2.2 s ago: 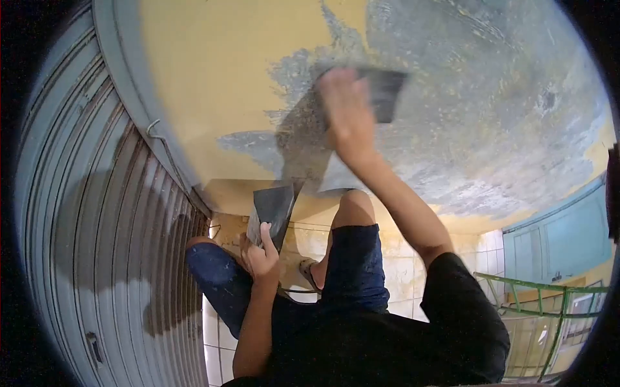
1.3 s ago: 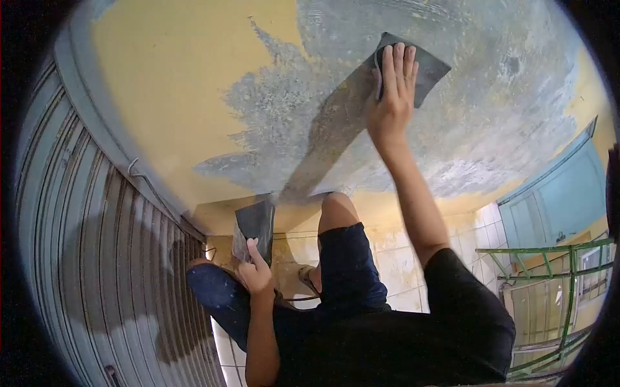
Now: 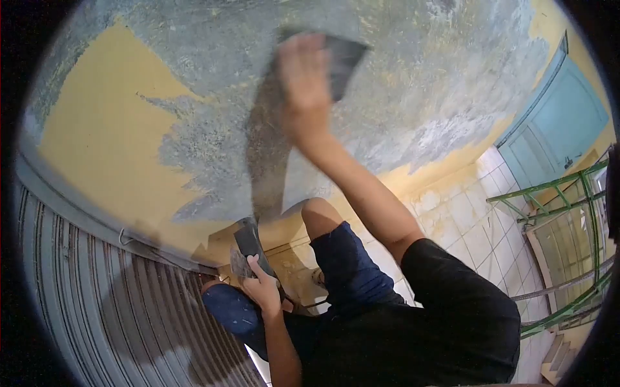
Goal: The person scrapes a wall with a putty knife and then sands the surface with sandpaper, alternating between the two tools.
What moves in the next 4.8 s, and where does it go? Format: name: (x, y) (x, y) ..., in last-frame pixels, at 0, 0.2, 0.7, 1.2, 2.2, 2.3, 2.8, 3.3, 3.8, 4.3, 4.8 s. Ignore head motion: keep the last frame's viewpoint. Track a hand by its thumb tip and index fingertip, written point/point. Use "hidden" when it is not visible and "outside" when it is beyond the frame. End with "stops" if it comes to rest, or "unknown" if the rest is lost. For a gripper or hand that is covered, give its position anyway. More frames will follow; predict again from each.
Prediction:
small folded piece of sandpaper: (325, 63) (322, 56) (288, 73) (317, 58) (364, 83) (402, 53) (405, 73) (412, 71) (423, 35) (425, 44) (425, 87)
large black sandpaper sheet: (252, 245) (245, 245) (245, 249) (248, 248) (260, 242) (258, 243) (259, 242) (263, 241) (268, 239) stops
putty knife with pale handle: (245, 270) (240, 271) (236, 275) (240, 273) (256, 264) (255, 264) (253, 266) (258, 263) (262, 258) stops
left hand: (250, 258)/(256, 258) (246, 259)/(248, 258) (240, 264)/(242, 260) (245, 261)/(247, 258) (260, 251)/(262, 251) (261, 253)/(262, 253) (260, 251)/(262, 253) (264, 248)/(267, 252) (269, 247)/(272, 251) stops
right hand: (290, 84)/(286, 50) (287, 87)/(274, 55) (276, 92)/(262, 61) (292, 94)/(277, 66) (331, 102)/(328, 76) (361, 65)/(373, 35) (369, 84)/(381, 57) (381, 78)/(397, 53) (387, 40)/(408, 16) (398, 47)/(415, 23) (402, 86)/(420, 73)

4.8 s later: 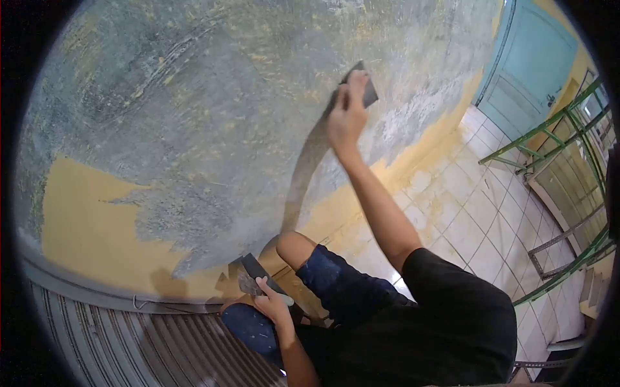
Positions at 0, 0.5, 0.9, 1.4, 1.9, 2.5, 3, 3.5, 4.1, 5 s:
small folded piece of sandpaper: (359, 87) (342, 87) (377, 70) (378, 92) (379, 101) (341, 123) (351, 102) (377, 79) (385, 75) (381, 108)
large black sandpaper sheet: (260, 275) (277, 274) (279, 264) (277, 260) (282, 261) (292, 261) (289, 252) (288, 249) (278, 249) (285, 254)
putty knife with pale handle: (259, 289) (267, 280) (274, 276) (275, 270) (277, 270) (276, 265) (263, 254) (258, 258) (254, 265) (259, 269)
left hand: (259, 278)/(265, 279) (268, 268)/(274, 270) (276, 264)/(282, 267) (278, 260)/(284, 264) (280, 257)/(285, 262) (278, 252)/(280, 254) (269, 241)/(273, 244) (263, 244)/(269, 246) (260, 251)/(265, 252) (262, 256)/(269, 258)
right hand: (336, 95)/(350, 74) (319, 100)/(327, 75) (353, 78)/(369, 58) (363, 97)/(377, 86) (367, 105)/(375, 95) (332, 123)/(339, 100) (334, 108)/(343, 83) (357, 85)/(368, 63) (366, 80)/(380, 62) (364, 111)/(376, 102)

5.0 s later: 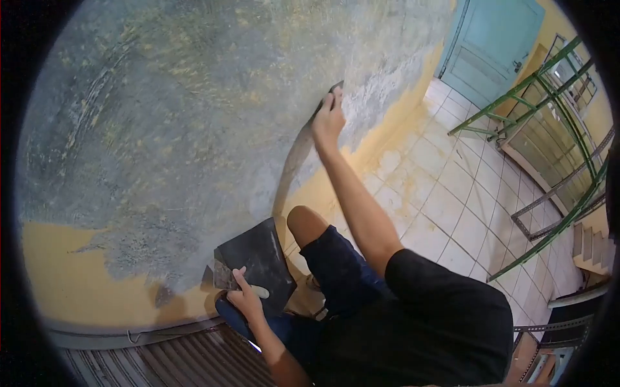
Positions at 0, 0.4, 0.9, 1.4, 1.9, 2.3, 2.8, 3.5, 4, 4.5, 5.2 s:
small folded piece of sandpaper: (333, 96) (339, 90) (348, 94) (348, 84) (346, 74) (301, 121) (306, 113) (340, 60) (325, 79) (294, 87) (339, 44)
right hand: (316, 102)/(328, 90) (326, 99)/(335, 86) (337, 98)/(344, 89) (335, 86)/(345, 76) (329, 82)/(340, 66) (290, 136)/(296, 110) (299, 130)/(296, 102) (327, 68)/(334, 55) (318, 83)/(326, 66) (296, 95)/(285, 70) (317, 61)/(319, 31)

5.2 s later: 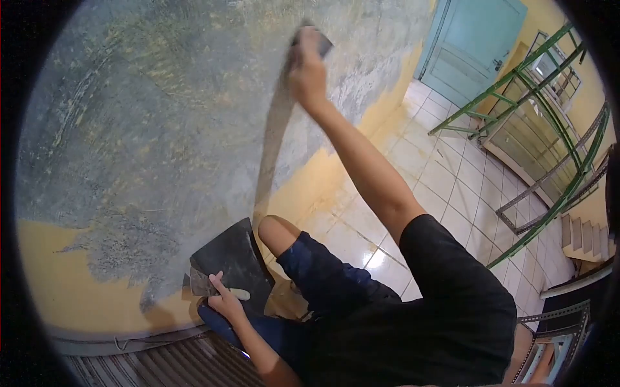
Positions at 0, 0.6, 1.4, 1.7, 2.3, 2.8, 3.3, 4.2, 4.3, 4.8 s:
small folded piece of sandpaper: (311, 45) (314, 28) (325, 15) (268, 26) (328, 8) (306, 1) (274, 17) outside outside outside
large black sandpaper sheet: (233, 263) (231, 268) (236, 262) (237, 263) (235, 265) (231, 265) (231, 263) (209, 190) (203, 189) (200, 188)
putty knife with pale handle: (213, 288) (211, 293) (214, 289) (214, 288) (215, 289) (214, 290) (215, 286) (159, 204) (152, 198) (157, 196)
left hand: (212, 275)/(220, 273) (209, 281)/(219, 279) (212, 276)/(219, 274) (211, 276)/(219, 275) (213, 278)/(220, 274) (214, 278)/(220, 274) (215, 276)/(221, 272) (171, 184)/(179, 191) (164, 179)/(174, 189) (165, 180)/(173, 190)
right hand: (290, 63)/(292, 33) (287, 38)/(299, 12) (301, 29)/(305, 1) (259, 52)/(245, 27) (301, 17)/outside (290, 13)/outside (269, 28)/outside outside outside outside

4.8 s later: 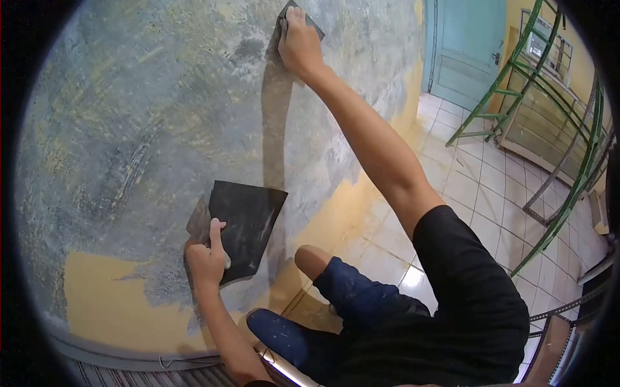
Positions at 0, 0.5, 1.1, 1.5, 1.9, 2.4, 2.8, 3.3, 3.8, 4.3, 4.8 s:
small folded piece of sandpaper: (301, 24) (270, 71) (275, 49) (246, 56) (244, 34) (230, 49) (209, 83) (217, 38) (284, 40) (325, 178) (302, 273)
large black sandpaper sheet: (243, 226) (247, 227) (250, 227) (252, 229) (253, 232) (253, 232) (253, 234) (251, 235) (244, 260) (285, 294) (279, 292)
putty knife with pale handle: (208, 235) (214, 239) (216, 239) (223, 237) (223, 239) (223, 232) (224, 231) (226, 231) (213, 271) (246, 313) (252, 315)
left hand: (215, 223)/(221, 229) (221, 225)/(222, 227) (226, 225)/(220, 233) (229, 225)/(222, 233) (232, 226)/(222, 234) (232, 226)/(226, 234) (232, 226)/(227, 232) (231, 226)/(226, 236) (219, 259)/(224, 261) (239, 301)/(252, 300) (244, 305)/(259, 303)
right hand: (280, 36)/(282, 21) (263, 78)/(257, 57) (268, 58)/(261, 36) (239, 66)/(222, 40) (233, 57)/(220, 30) (216, 62)/(210, 33) (202, 92)/(182, 70) (199, 65)/(183, 40) (284, 44)/(282, 30) (346, 149)/(327, 153) (296, 254)/(287, 253)

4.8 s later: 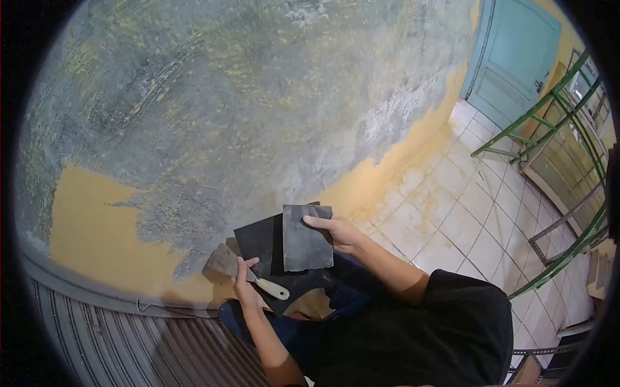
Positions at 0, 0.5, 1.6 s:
small folded piece of sandpaper: (308, 237) (324, 248) (306, 277)
large black sandpaper sheet: (278, 253) (333, 267) (320, 277)
putty knife with pale handle: (244, 272) (284, 274) (281, 294)
left hand: (238, 259)/(254, 261) (275, 258)/(287, 257) (270, 279)/(287, 274)
right hand: (307, 215)/(298, 213) (312, 238)/(309, 231) (300, 269)/(299, 248)

